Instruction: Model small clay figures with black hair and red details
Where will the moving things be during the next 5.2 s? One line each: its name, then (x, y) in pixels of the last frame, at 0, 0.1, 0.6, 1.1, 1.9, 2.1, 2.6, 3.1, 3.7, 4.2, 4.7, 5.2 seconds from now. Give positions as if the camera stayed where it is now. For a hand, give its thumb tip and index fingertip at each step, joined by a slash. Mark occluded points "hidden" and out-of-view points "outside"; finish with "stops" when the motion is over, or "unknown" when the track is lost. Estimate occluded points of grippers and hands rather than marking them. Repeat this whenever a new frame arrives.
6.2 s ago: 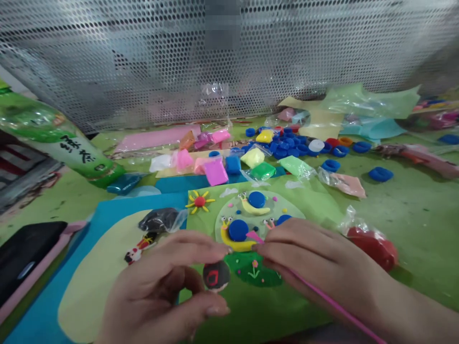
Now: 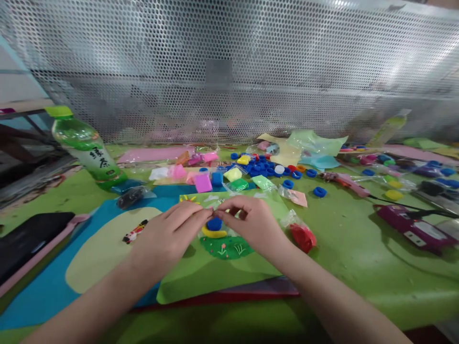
small clay head with black hair: (181, 250) (181, 250) (181, 250) (181, 250) (181, 250) (181, 250) (181, 250) (182, 227) (196, 214) (192, 239) (194, 241) (184, 236)
small black clay hair bun: (214, 211) hidden hidden hidden hidden hidden hidden hidden hidden (169, 224) (171, 225) (174, 227)
left hand: (199, 221)/(210, 218) (195, 210)/(205, 210) (195, 203)/(192, 209) (180, 197)/(179, 211) (163, 211)/(175, 213) unknown
right hand: (219, 211)/(220, 212) (234, 195)/(233, 195) (229, 200)/(229, 190) (215, 218)/(236, 218) (186, 266)/(179, 266) (184, 263)/(178, 255) (187, 252)/(187, 266) (185, 242)/(179, 227) (193, 219)/(194, 212) (196, 245)/(178, 231) (192, 241)/(192, 238) (177, 237)/(183, 227)

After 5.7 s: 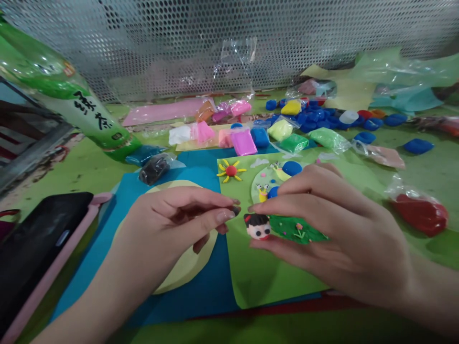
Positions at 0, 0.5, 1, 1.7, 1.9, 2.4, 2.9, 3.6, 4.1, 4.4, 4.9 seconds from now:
small clay head with black hair: (257, 226) (256, 229) (257, 227) (256, 230) (257, 230) (253, 233) (254, 229) (262, 228) (261, 234) (264, 234) (256, 235)
small black clay hair bun: (235, 209) (239, 216) (240, 213) (242, 220) (243, 220) (241, 221) (238, 222) (243, 222) (243, 229) (247, 229) hidden
left hand: (225, 207)/(230, 210) (228, 218)/(236, 216) (223, 217)/(238, 220) (234, 223)/(238, 227) (236, 221)/(246, 219) (240, 218)/(239, 248) (239, 207)/(244, 213) (236, 224)/(244, 203) (241, 228)/(247, 228) (237, 225)/(248, 217) (250, 223)/(231, 185)
right hand: (256, 232)/(256, 218) (255, 231)/(255, 218) (256, 227)/(255, 217) (258, 227)/(255, 224) (260, 221)/(258, 220) (264, 223)/(253, 222) (239, 249)/(231, 222) (266, 240)/(254, 209) (271, 244)/(250, 209) (274, 246)/(255, 214) (269, 236)/(255, 222)

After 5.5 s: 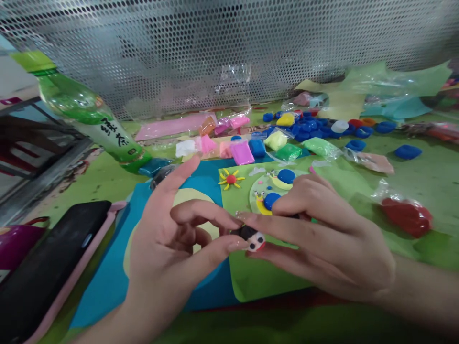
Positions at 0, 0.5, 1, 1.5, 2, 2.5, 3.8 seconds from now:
small clay head with black hair: (252, 239) (250, 239) (251, 239) (258, 240) (249, 235) (240, 222) (242, 234)
small black clay hair bun: hidden hidden (238, 231) (241, 234) (235, 232) (232, 217) (237, 225)
left hand: (243, 225)/(195, 161) (237, 210)/(217, 175) (240, 209)/(218, 175) (249, 224)/(229, 180) (260, 248)/(247, 195) (253, 232)/(252, 207) (249, 245)/(245, 208)
right hand: (254, 237)/(246, 221) (256, 238)/(247, 224) (259, 237)/(249, 226) (255, 240)/(250, 227) (254, 235)/(245, 221) (275, 204)/(260, 204) (268, 232)/(271, 234)

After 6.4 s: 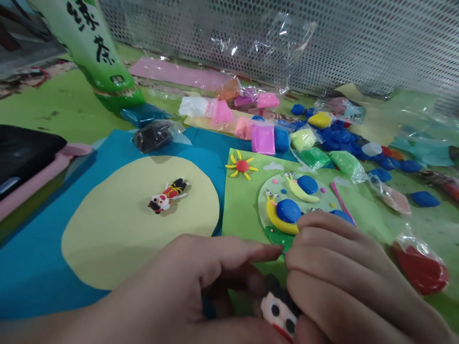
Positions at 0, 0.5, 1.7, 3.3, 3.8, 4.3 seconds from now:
small clay head with black hair: hidden (278, 278) (268, 249) (271, 241) (240, 247) (300, 294)
small black clay hair bun: (258, 286) (268, 252) (259, 234) (257, 225) hidden hidden

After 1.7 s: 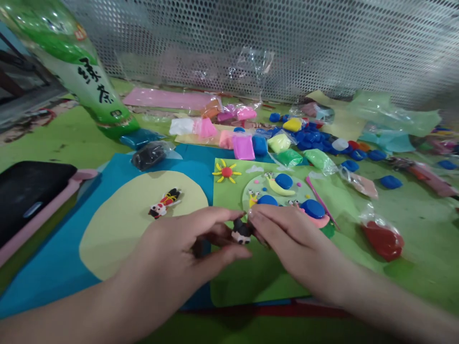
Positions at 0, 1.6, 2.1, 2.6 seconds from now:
small clay head with black hair: (242, 232) (245, 227) (226, 237) (258, 255)
left hand: (244, 241)/(243, 222) (241, 235)/(235, 217) (216, 227)/(221, 215) (284, 247)/(295, 226)
right hand: (246, 214)/(267, 245) (241, 204)/(270, 233) (315, 169)/(344, 200) (363, 232)/(356, 216)

